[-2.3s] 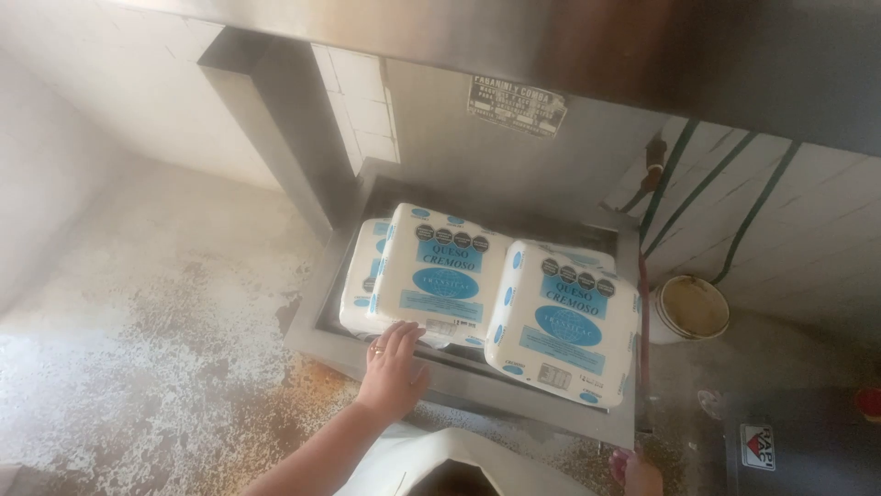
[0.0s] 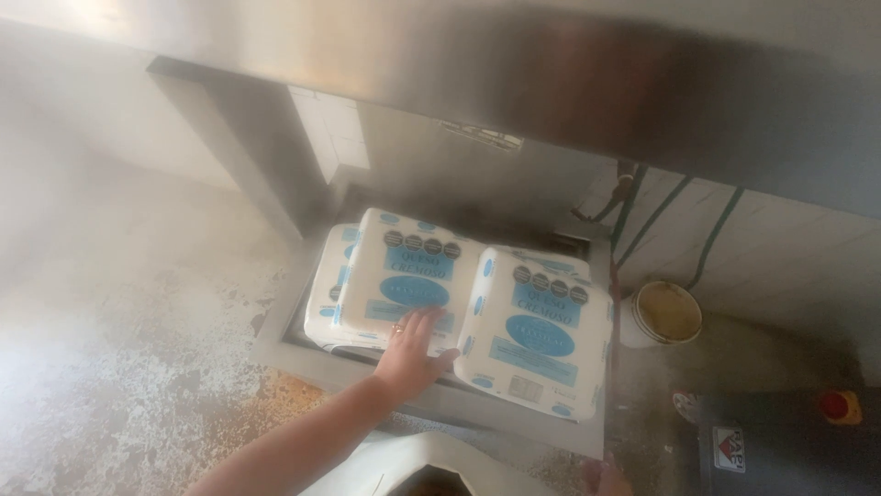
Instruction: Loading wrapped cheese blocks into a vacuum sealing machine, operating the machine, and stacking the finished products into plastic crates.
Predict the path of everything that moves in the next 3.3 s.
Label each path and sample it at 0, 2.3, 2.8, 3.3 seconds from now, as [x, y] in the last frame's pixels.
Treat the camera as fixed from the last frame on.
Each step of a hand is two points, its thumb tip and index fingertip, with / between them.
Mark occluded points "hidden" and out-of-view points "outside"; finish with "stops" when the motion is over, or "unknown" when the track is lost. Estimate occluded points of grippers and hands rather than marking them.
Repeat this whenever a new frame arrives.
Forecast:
wrapped white and blue cheese block: [537, 332] [349, 379] [6, 493] outside
left hand: [456, 349]/[443, 310] [295, 481]/[312, 436] outside outside

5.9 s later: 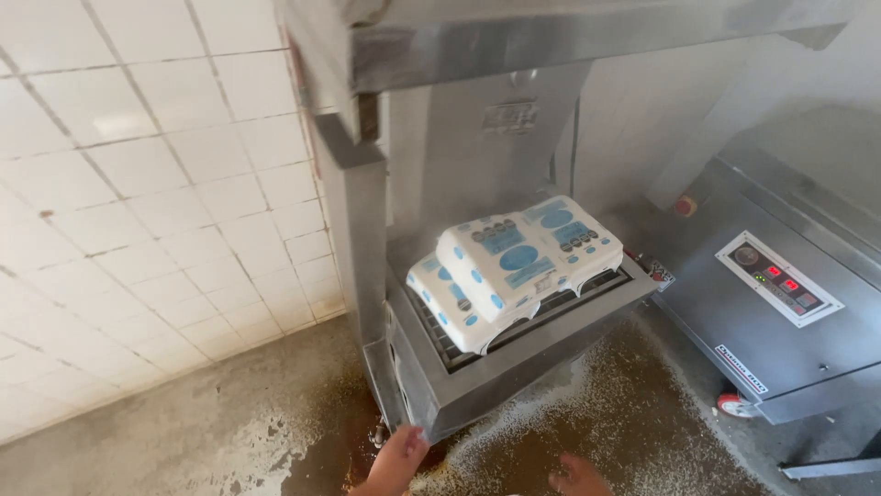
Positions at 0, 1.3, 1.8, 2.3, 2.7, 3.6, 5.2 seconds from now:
wrapped white and blue cheese block: [501, 259] [476, 315] outside outside hidden outside hidden
left hand: [426, 444]/[423, 435] [456, 350]/[446, 348] outside outside unknown

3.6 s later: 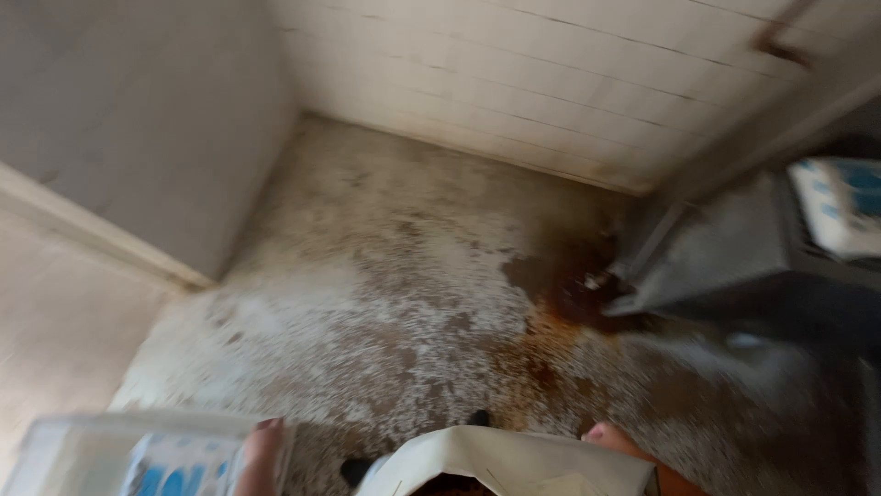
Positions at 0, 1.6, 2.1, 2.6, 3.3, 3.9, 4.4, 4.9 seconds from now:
left hand: [286, 415]/[288, 411] [500, 226]/[488, 229] [710, 230]/[705, 233] outside [880, 263]/outside outside outside/[854, 325] outside
right hand: [578, 435]/[586, 439] [684, 376]/[680, 385] [714, 407]/[704, 421] unknown

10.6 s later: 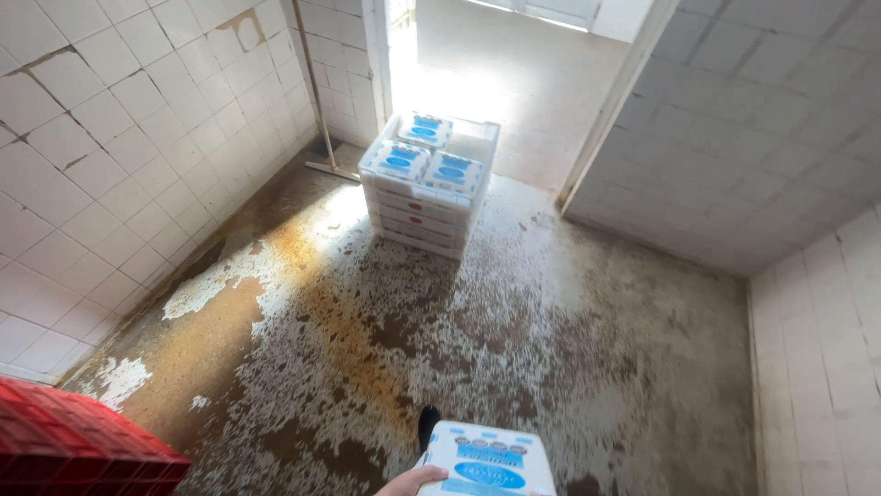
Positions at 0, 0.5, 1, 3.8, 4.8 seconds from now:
wrapped white and blue cheese block: [489, 463] [498, 265] [519, 154] hidden hidden
left hand: [452, 460]/[473, 470] [475, 253]/[491, 268] [489, 142]/[498, 154] outside unknown

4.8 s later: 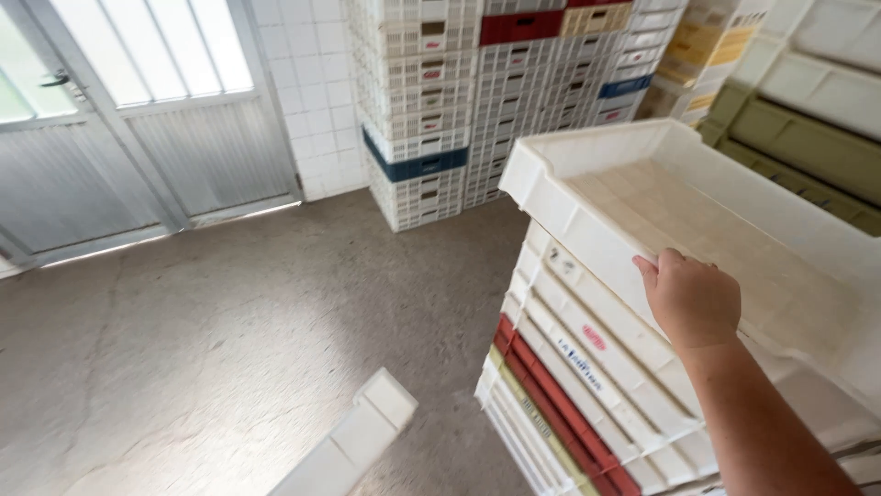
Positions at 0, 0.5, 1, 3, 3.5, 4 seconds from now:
white perforated plastic crate: [702, 234] [487, 238] [379, 439] outside outside outside
right hand: [647, 260]/[675, 290] [512, 283]/[542, 273] [431, 315]/[470, 332] outside outside outside

